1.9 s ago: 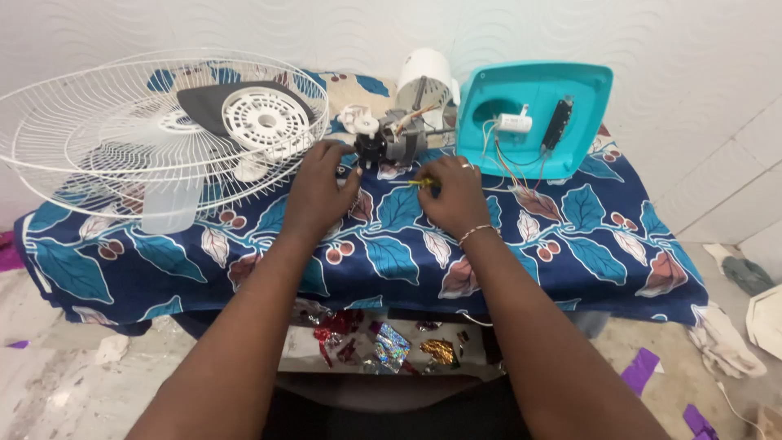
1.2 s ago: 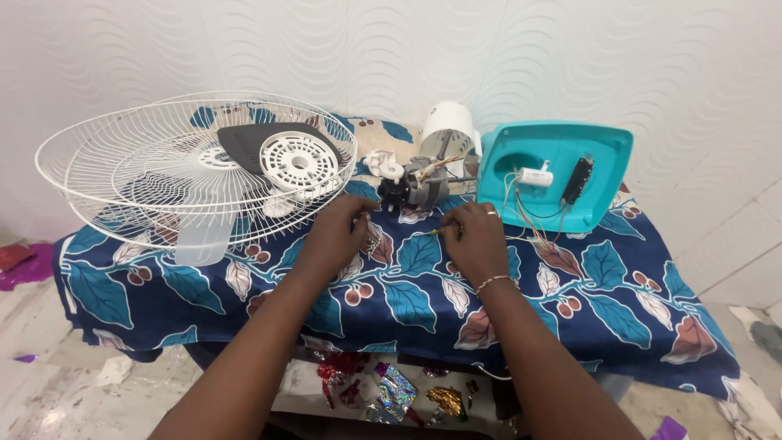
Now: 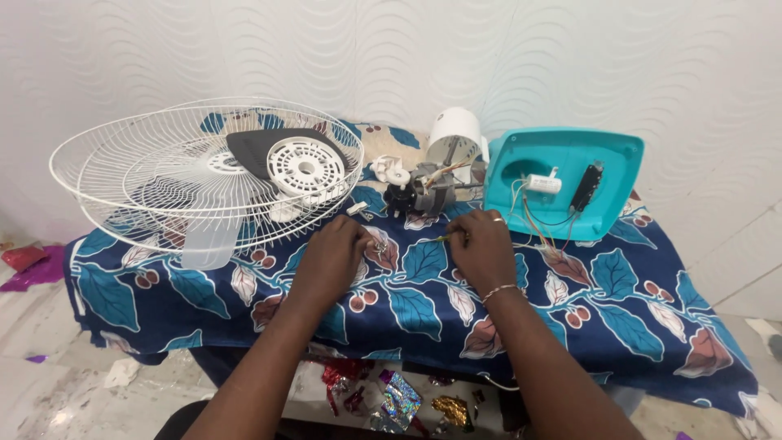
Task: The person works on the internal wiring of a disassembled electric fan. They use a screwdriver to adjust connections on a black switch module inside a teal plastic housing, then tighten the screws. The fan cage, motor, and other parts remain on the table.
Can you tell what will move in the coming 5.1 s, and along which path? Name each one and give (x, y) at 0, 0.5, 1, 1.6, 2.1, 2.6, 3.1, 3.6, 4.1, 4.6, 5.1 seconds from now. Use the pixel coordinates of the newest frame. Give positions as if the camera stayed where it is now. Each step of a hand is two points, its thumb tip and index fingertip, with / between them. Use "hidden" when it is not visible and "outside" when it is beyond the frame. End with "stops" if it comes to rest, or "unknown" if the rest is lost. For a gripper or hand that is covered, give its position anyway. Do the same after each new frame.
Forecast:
yellow screwdriver: (444, 237) (465, 227) (500, 227) (468, 227) stops
teal plastic fan housing: (562, 182) (562, 182) (562, 182) (562, 182) (562, 182) (549, 182) stops
black switch module: (586, 188) (586, 188) (586, 188) (586, 188) (586, 188) (586, 188) (586, 188) (586, 188) (586, 188) (591, 149) (583, 159)
left hand: (369, 242)/(359, 241) (468, 221)/(457, 218) (497, 196)/(491, 194) (485, 199)/(478, 198) (485, 199)/(477, 200) (481, 196)/(475, 195) (508, 188)/(505, 179) (586, 176)/(582, 178) (593, 177)/(584, 177) (588, 164)/(578, 172) (585, 185)/(580, 173)
right hand: (456, 232)/(452, 231) (464, 225)/(469, 202) (501, 220)/(516, 195) (550, 230)/(554, 223) (553, 246)/(568, 230) (576, 233)/(577, 228) (619, 191)/(635, 177) (597, 180)/(599, 177) (590, 182)/(592, 178) (592, 180)/(596, 175) (596, 185)/(599, 185)

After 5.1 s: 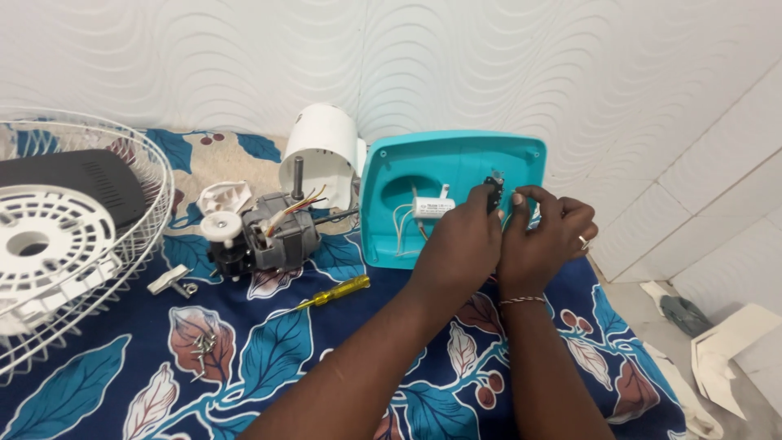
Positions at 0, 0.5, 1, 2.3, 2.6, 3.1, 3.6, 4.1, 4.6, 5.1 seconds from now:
left hand: (500, 212)/(493, 191) (499, 218)/(491, 195) (501, 219)/(494, 208) (502, 215)/(488, 194) (500, 214)/(489, 199) (499, 215)/(491, 207) (499, 214)/(489, 207) (499, 213)/(490, 205) (499, 214)/(490, 202) (499, 214)/(490, 195)
right hand: (515, 199)/(519, 198) (506, 200)/(510, 199) stops

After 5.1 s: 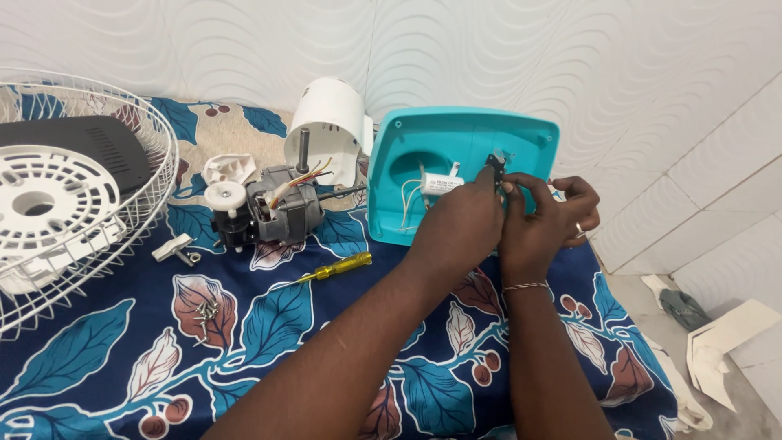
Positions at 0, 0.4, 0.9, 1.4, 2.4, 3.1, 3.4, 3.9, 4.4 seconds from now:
left hand: (498, 196)/(491, 178) (500, 197)/(491, 180) (496, 202)/(487, 186) (499, 199)/(491, 183) (498, 192)/(494, 181) (503, 193)/(502, 183) (500, 199)/(496, 191) stops
right hand: (507, 188)/(507, 185) (502, 188)/(506, 184) (511, 196)/(519, 191) (510, 221)/(502, 257) (514, 210)/(523, 214) (518, 179)/(522, 174) stops

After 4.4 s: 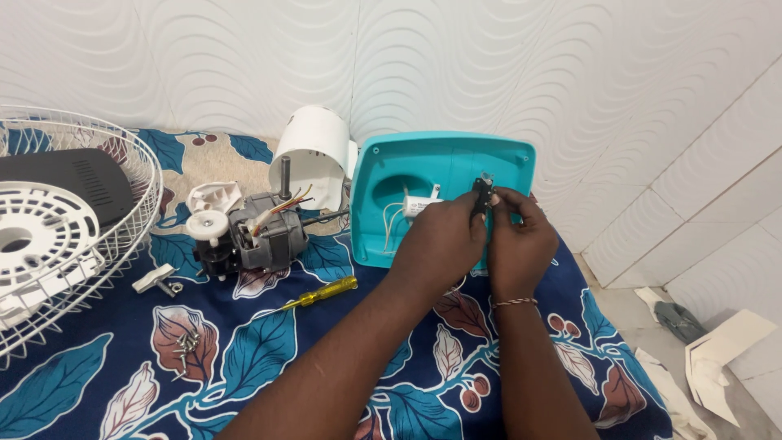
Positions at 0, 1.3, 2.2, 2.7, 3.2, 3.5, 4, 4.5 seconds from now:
right hand: (495, 196)/(498, 192) (494, 197)/(497, 190) (496, 196)/(496, 189) (498, 196)/(509, 180) (488, 191)/(493, 192) stops

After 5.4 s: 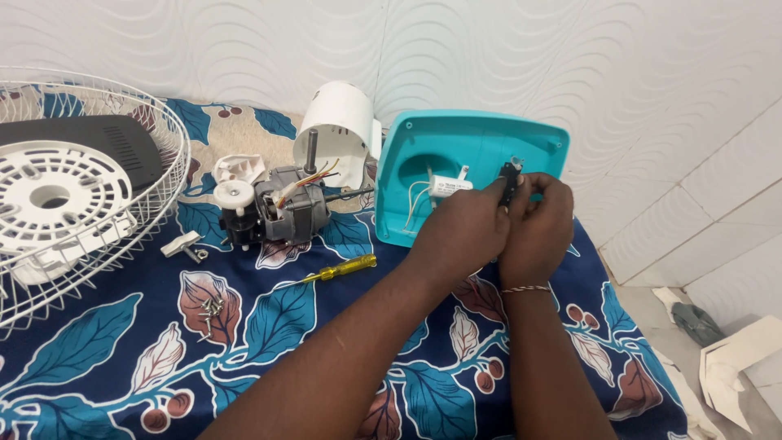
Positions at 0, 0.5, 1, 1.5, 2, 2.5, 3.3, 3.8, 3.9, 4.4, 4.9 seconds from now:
right hand: (519, 176)/(527, 185) (520, 183)/(533, 183) (519, 183)/(529, 176) (522, 177)/(535, 173) (511, 178)/(520, 163) (518, 180)/(515, 177) (539, 180)/(541, 179) (525, 189)/(532, 178) (524, 188)/(533, 178) (529, 182)/(534, 179) (516, 179)/(536, 166)

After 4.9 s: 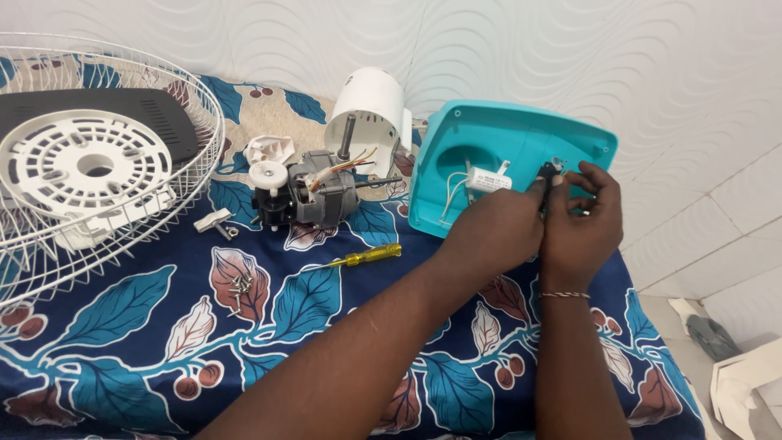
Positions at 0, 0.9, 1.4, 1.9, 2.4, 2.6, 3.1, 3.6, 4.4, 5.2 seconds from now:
right hand: (555, 182)/(577, 170) (557, 183)/(565, 169) (556, 182)/(559, 172) (568, 185)/(572, 177) (568, 186)/(572, 182) (562, 184)/(568, 179) (559, 185)/(566, 169) (567, 180)/(569, 175) (563, 186)/(571, 175) (562, 192)/(562, 173)

